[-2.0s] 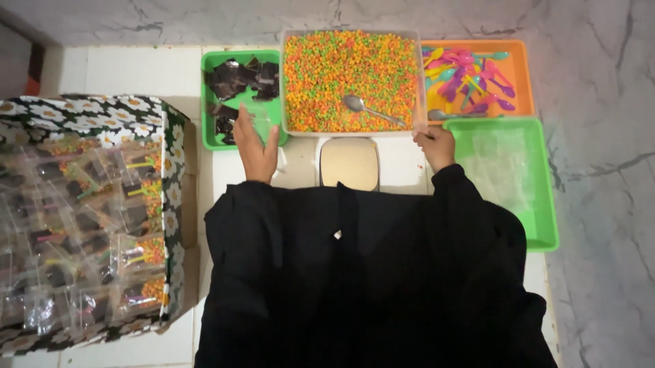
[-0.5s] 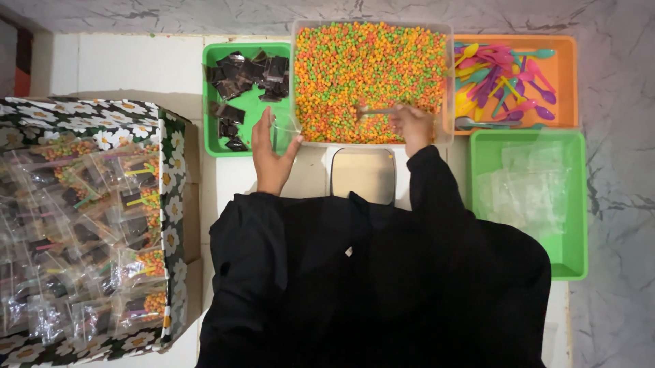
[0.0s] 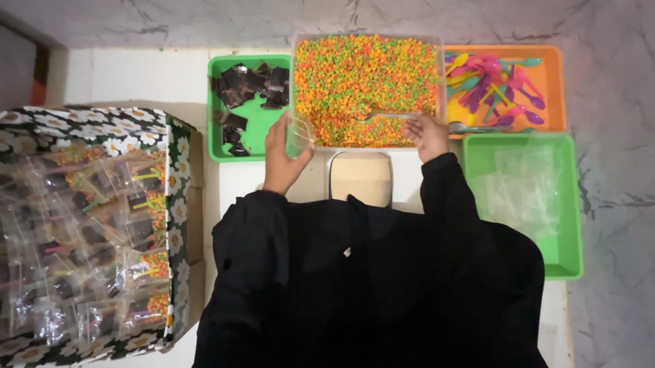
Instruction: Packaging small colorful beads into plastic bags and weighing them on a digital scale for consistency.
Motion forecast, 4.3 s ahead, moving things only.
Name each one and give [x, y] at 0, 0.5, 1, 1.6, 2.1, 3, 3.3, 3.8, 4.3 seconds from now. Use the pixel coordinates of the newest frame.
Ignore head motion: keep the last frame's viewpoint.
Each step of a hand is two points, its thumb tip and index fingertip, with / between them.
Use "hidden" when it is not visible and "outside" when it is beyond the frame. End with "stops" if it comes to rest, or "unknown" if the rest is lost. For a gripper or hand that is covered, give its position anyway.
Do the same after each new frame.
metal spoon: [387, 113] [401, 96] [402, 89] [409, 119] [380, 133] [386, 104] [385, 101] [390, 122] [379, 125]
small clear zip bag: [299, 136] [341, 108] [357, 101] [288, 133] [300, 131] [343, 113] [342, 115] [317, 126] [318, 129]
left hand: [316, 149]/[288, 113] [350, 123]/[337, 91] [369, 118]/[348, 76] [303, 142]/[273, 118] [318, 144]/[285, 116] [355, 128]/[336, 94] [352, 130]/[333, 94] [327, 141]/[310, 111] [327, 142]/[312, 113]
right hand: [419, 112]/[417, 113] [449, 91]/[447, 93] [430, 83]/[425, 81] [429, 121]/[428, 118] [399, 133]/[399, 130] [428, 98]/[423, 101] [420, 94]/[414, 92] [410, 127]/[410, 123] [407, 130]/[406, 128]

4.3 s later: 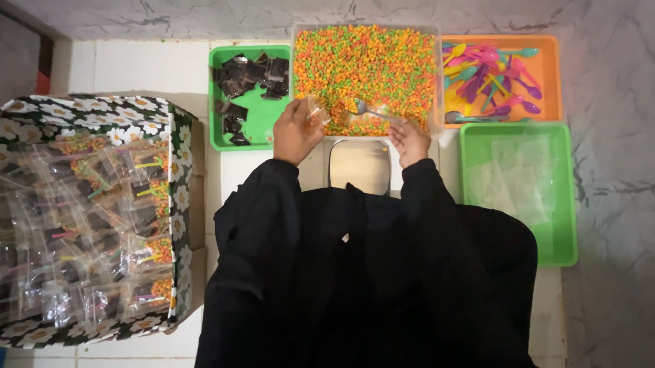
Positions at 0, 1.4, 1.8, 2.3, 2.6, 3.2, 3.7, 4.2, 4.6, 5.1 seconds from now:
metal spoon: [377, 113] [393, 120] [386, 114] [369, 114] [375, 104] [385, 88] [378, 79] [397, 115] [381, 112] [381, 112]
small clear zip bag: [314, 116] [321, 124] [311, 117] [295, 127] [303, 123] [339, 105] [344, 100] [335, 109] [357, 125] [386, 158]
small teal plastic spoon: hidden hidden hidden hidden hidden hidden hidden hidden [457, 118] [386, 156]
left hand: [323, 129]/[308, 100] [335, 118]/[303, 101] [325, 102]/[297, 86] [307, 119]/[286, 97] [316, 117]/[291, 95] [348, 112]/[332, 82] [352, 104]/[333, 74] [347, 102]/[318, 85] [367, 113]/[336, 84] [395, 162]/[375, 106]
right hand: [404, 120]/[404, 118] [414, 124]/[413, 124] [407, 123]/[409, 119] [386, 117]/[389, 114] [401, 117]/[404, 112] [428, 91]/[426, 87] [418, 91]/[413, 83] [425, 127]/[426, 124] [436, 110]/[431, 110] [390, 129]/[392, 121]

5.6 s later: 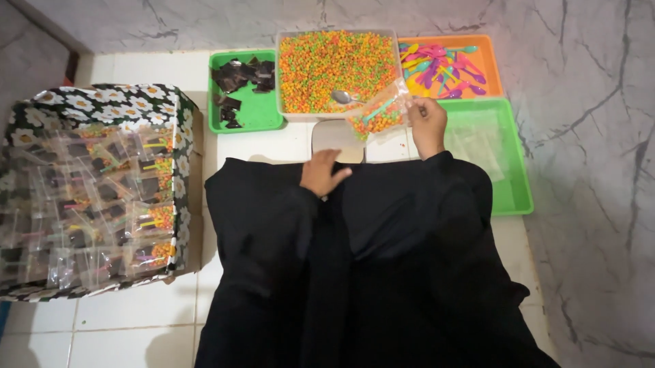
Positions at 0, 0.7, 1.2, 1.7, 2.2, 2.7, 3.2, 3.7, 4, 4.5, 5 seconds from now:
metal spoon: [353, 101] [353, 101] [353, 101] [353, 101] [353, 101] [353, 101] [353, 101] [353, 101] [359, 98] [363, 110] [358, 97]
small clear zip bag: [377, 112] [352, 142] [340, 143] [340, 143] [340, 143] [340, 143] [344, 138] [319, 106] [302, 95] [285, 94] [289, 82]
small teal plastic spoon: [380, 109] [353, 137] [339, 138] [339, 138] [339, 138] [339, 138] [342, 134] [316, 102] [299, 97] [283, 95] [286, 83]
left hand: [350, 172]/[340, 151] [359, 199]/[344, 198] [349, 194]/[343, 198] [341, 194]/[333, 187] [341, 195]/[328, 185] [280, 138]/[265, 131] [287, 138]/[276, 134] [327, 142]/[308, 96] [313, 122]/[291, 94] [298, 118]/[269, 94] [300, 105]/[275, 84]
right hand: [408, 105]/[410, 104] [380, 138]/[381, 141] [371, 141]/[377, 146] [357, 182]/[364, 183] [360, 186]/[365, 185] [369, 152]/[381, 145] [370, 141]/[373, 133] [334, 118]/[336, 111] [372, 113]/[372, 105] [386, 116]/[389, 114] [382, 95]/[380, 92]

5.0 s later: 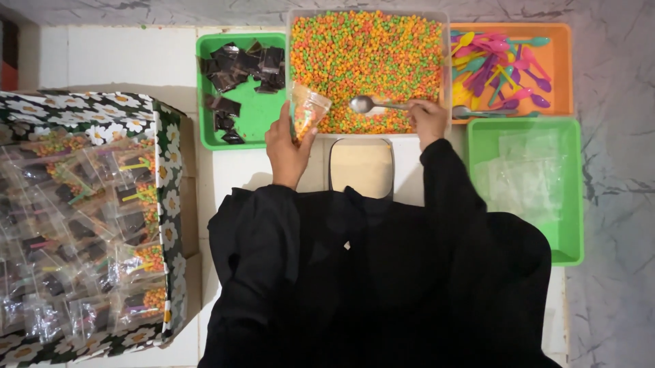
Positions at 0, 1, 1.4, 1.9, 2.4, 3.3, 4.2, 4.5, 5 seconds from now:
metal spoon: [383, 105] [373, 101] [375, 93] [382, 112] [381, 103] stops
small clear zip bag: [308, 112] [313, 123] [307, 122] [305, 156] [374, 228] [366, 183] [364, 190] [348, 175] [262, 161]
small teal plastic spoon: [306, 118] [308, 128] [303, 124] [304, 161] [373, 227] [372, 178] [369, 186] [345, 170] hidden
left hand: [318, 131]/[287, 103] [327, 140]/[306, 110] [326, 137]/[293, 104] [336, 152]/[296, 122] [365, 200]/[326, 166] [375, 246]/[354, 228] [343, 226]/[323, 200] [278, 187]/[258, 162] [292, 169]/[260, 133]
right hand: [413, 107]/[412, 102] [416, 103]/[413, 100] [421, 100]/[416, 97] [410, 115]/[415, 113] [389, 171]/[390, 165] [391, 159]/[394, 160] [388, 174]/[392, 173] [362, 174]/[363, 173] [293, 160]/[293, 156]

